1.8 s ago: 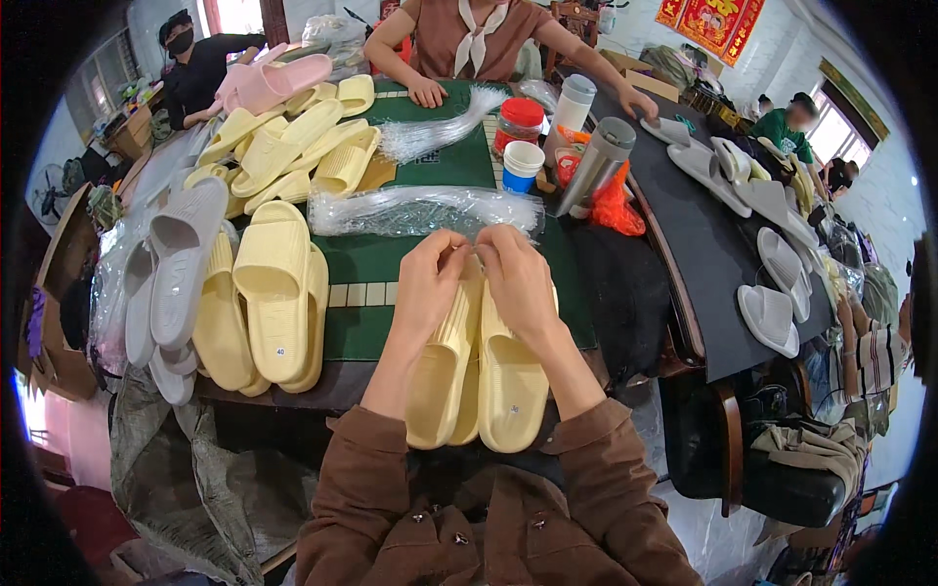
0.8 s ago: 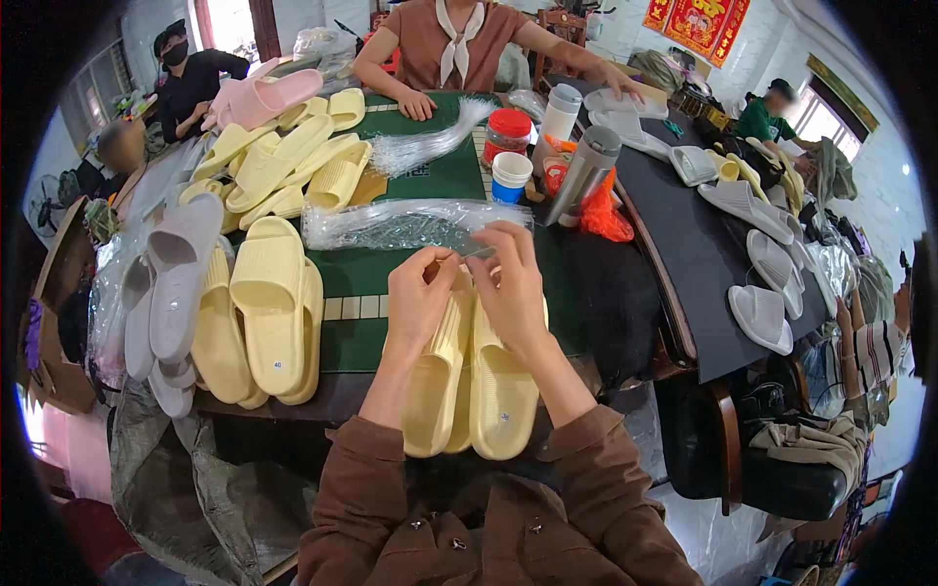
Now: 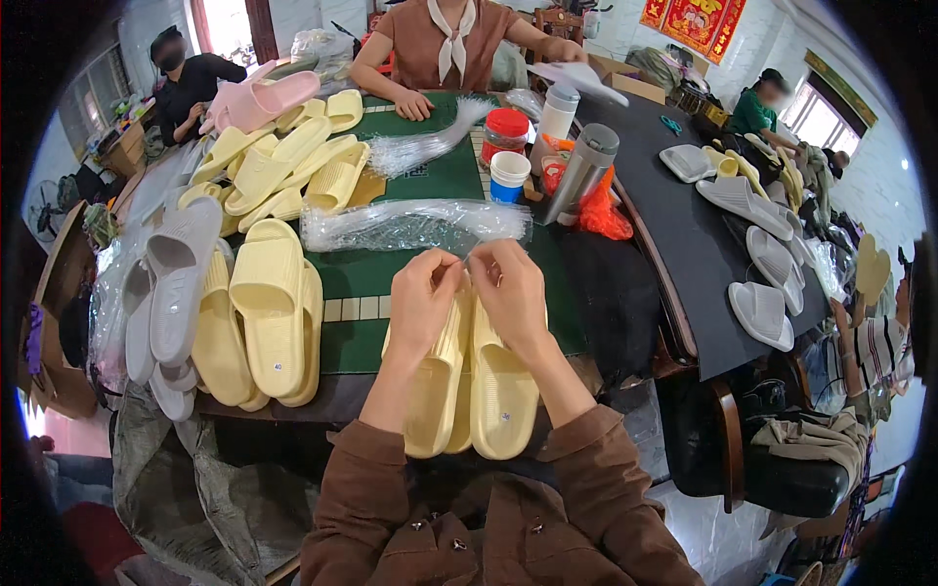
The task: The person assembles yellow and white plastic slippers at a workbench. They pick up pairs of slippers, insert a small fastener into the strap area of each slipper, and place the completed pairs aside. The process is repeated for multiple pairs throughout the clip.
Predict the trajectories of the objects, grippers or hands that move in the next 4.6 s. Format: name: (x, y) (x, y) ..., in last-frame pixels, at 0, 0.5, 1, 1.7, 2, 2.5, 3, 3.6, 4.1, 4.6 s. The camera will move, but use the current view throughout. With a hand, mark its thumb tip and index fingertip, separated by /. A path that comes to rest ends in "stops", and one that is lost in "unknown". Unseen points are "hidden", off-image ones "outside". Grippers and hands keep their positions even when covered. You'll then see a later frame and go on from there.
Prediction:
thin clear plastic fastener: (465, 261) (472, 257) (467, 256) (469, 255) (469, 256) (473, 253) (472, 260) (482, 257) (480, 256) (488, 255)
left hand: (457, 268)/(457, 265) (461, 270)/(462, 262) (462, 265)/(460, 267) (461, 269)/(459, 269) (462, 267)/(461, 269) (449, 261)/(453, 258) (423, 371)/(427, 363) (473, 391)/(457, 364) (485, 366)/(472, 312) (478, 360)/(467, 313)
right hand: (476, 261)/(478, 255) (483, 256)/(487, 250) (474, 261)/(478, 255) (477, 258)/(481, 254) (477, 255)/(481, 252) (487, 251)/(491, 246) (490, 252)/(495, 250) (508, 244)/(507, 247) (506, 245)/(504, 248) (523, 253)/(516, 249)

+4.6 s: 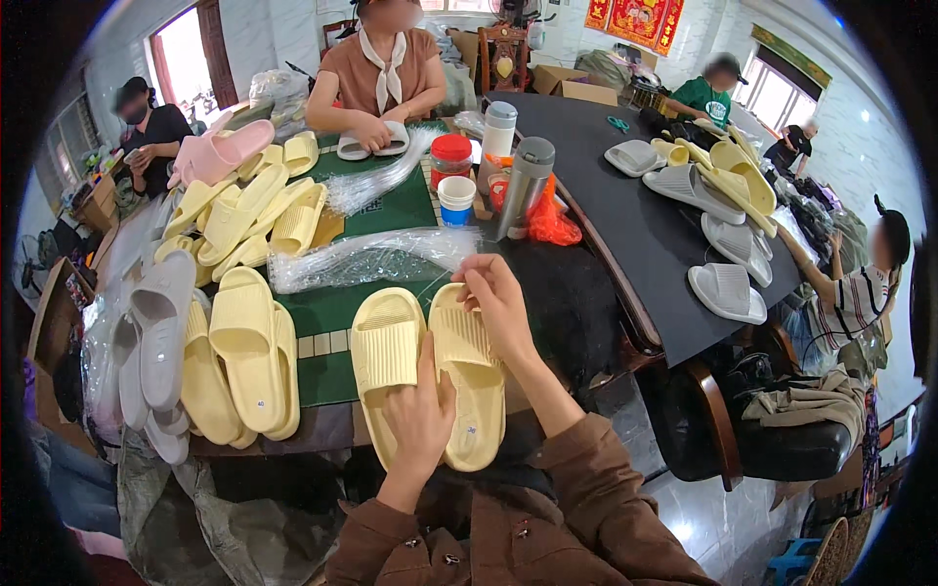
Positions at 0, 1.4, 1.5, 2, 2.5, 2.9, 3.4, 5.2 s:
yellow slipper: (390, 374) (379, 381) (379, 370) (382, 346) (382, 341) (379, 346) (389, 350) (621, 283)
yellow slipper: (469, 377) (415, 376) (415, 367) (420, 343) (456, 340) (452, 337) (459, 338) (670, 289)
yellow slipper: hidden (476, 361) (475, 351) (473, 334) hidden hidden hidden (459, 343)
left hand: (442, 378)/(425, 335) (378, 375)/(377, 359) (381, 367)/(379, 351) (376, 342)/(363, 314) (423, 337)/(400, 294) (421, 374)/(399, 318) (378, 388)/(376, 353) (429, 386)/(435, 364)
right hand: (470, 272)/(464, 268) (437, 387)/(427, 361) (435, 383)/(426, 353) (427, 359)/(420, 330) (491, 354)/(492, 333) (467, 369)/(465, 344) (413, 354)/(429, 341) (741, 273)/(748, 273)

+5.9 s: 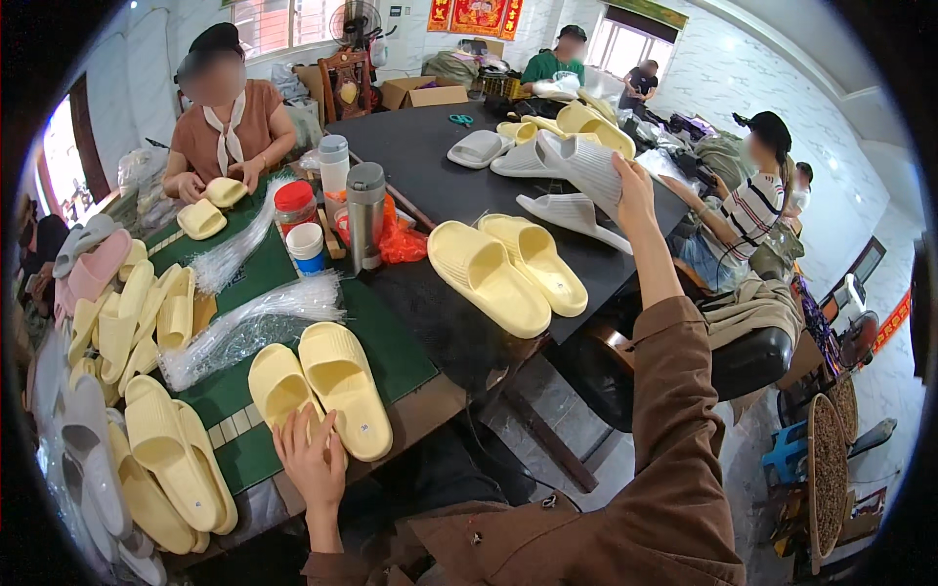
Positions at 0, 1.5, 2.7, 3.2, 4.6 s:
yellow slipper: (488, 277) (488, 277) (488, 277) (488, 277) (497, 257)
light gray slipper: (594, 173) (560, 230) (542, 245) (545, 241) (565, 228)
light gray slipper: (573, 218) (609, 247) (587, 266) hidden (603, 249)
right hand: (613, 153)/(607, 158) (581, 211)/(579, 199) (565, 230)/(566, 221) (567, 226)/(582, 195) (516, 230)/(513, 217)

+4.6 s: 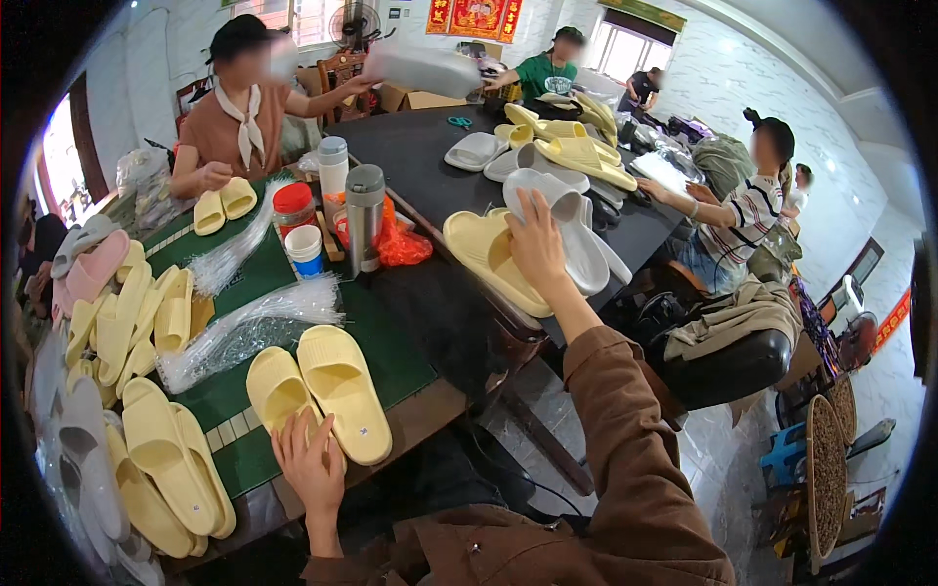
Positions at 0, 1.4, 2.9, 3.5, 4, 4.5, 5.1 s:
yellow slipper: (283, 401) (283, 401) (287, 412) (296, 417) (314, 434) (320, 447) (324, 449)
yellow slipper: (343, 393) (343, 393) (344, 385) (343, 389) (358, 395) (363, 407) (364, 411)
light gray slipper: (564, 231) (535, 229) (544, 239) stops
thin clear plastic fastener: hidden hidden hidden hidden (285, 362) (297, 368) (307, 361)
left hand: (329, 443)/(329, 422) (325, 445)/(324, 423) (334, 439)/(323, 415) (275, 415)/(248, 388) (274, 425)/(269, 416) (283, 369)/(275, 355) (300, 368)/(293, 365)
right hand: (515, 233)/(512, 221) (568, 240)/(578, 207) (342, 414)/(334, 401) (333, 426)/(316, 404) (323, 417)/(332, 414) (326, 431)/(336, 429) (324, 431)/(336, 429)

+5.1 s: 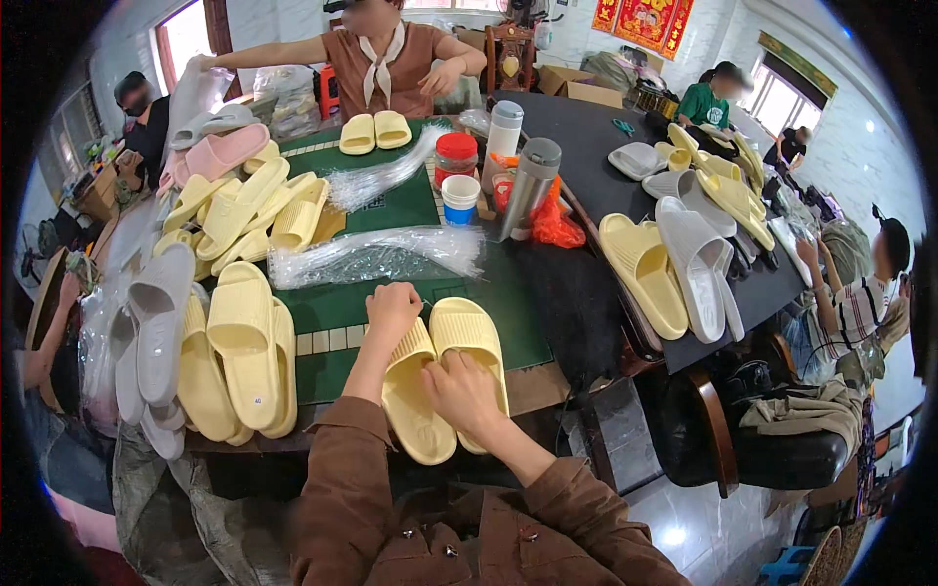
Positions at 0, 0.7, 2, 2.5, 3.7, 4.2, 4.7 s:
right hand: (425, 371)/(437, 374) (455, 364)/(453, 361) (428, 301)/(427, 301) stops

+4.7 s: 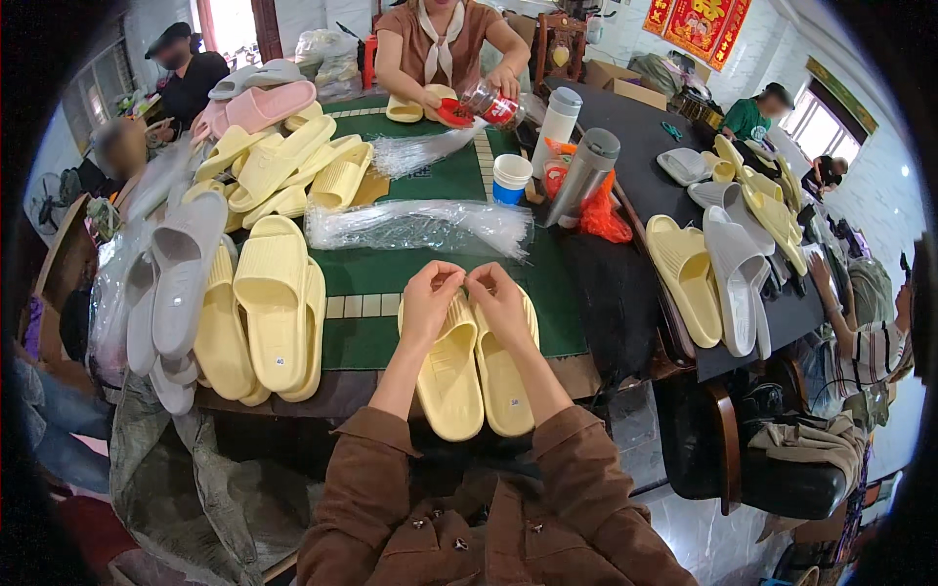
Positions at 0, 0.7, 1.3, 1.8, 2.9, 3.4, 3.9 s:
thin clear plastic fastener: (466, 275) (463, 276) (450, 267) (446, 277) hidden hidden hidden
thin clear plastic fastener: hidden hidden hidden hidden (526, 257) (553, 238) (587, 229)
left hand: (459, 274)/(459, 272) (456, 270)/(457, 269) (429, 261)/(431, 261) (454, 314)/(454, 288) (494, 335)/(469, 291) stops
right hand: (468, 281)/(470, 281) (470, 278)/(472, 278) (473, 277)/(475, 275) (471, 283)/(472, 281) (534, 265)/(539, 265) (587, 246)/(584, 244) (665, 251)/(662, 248)

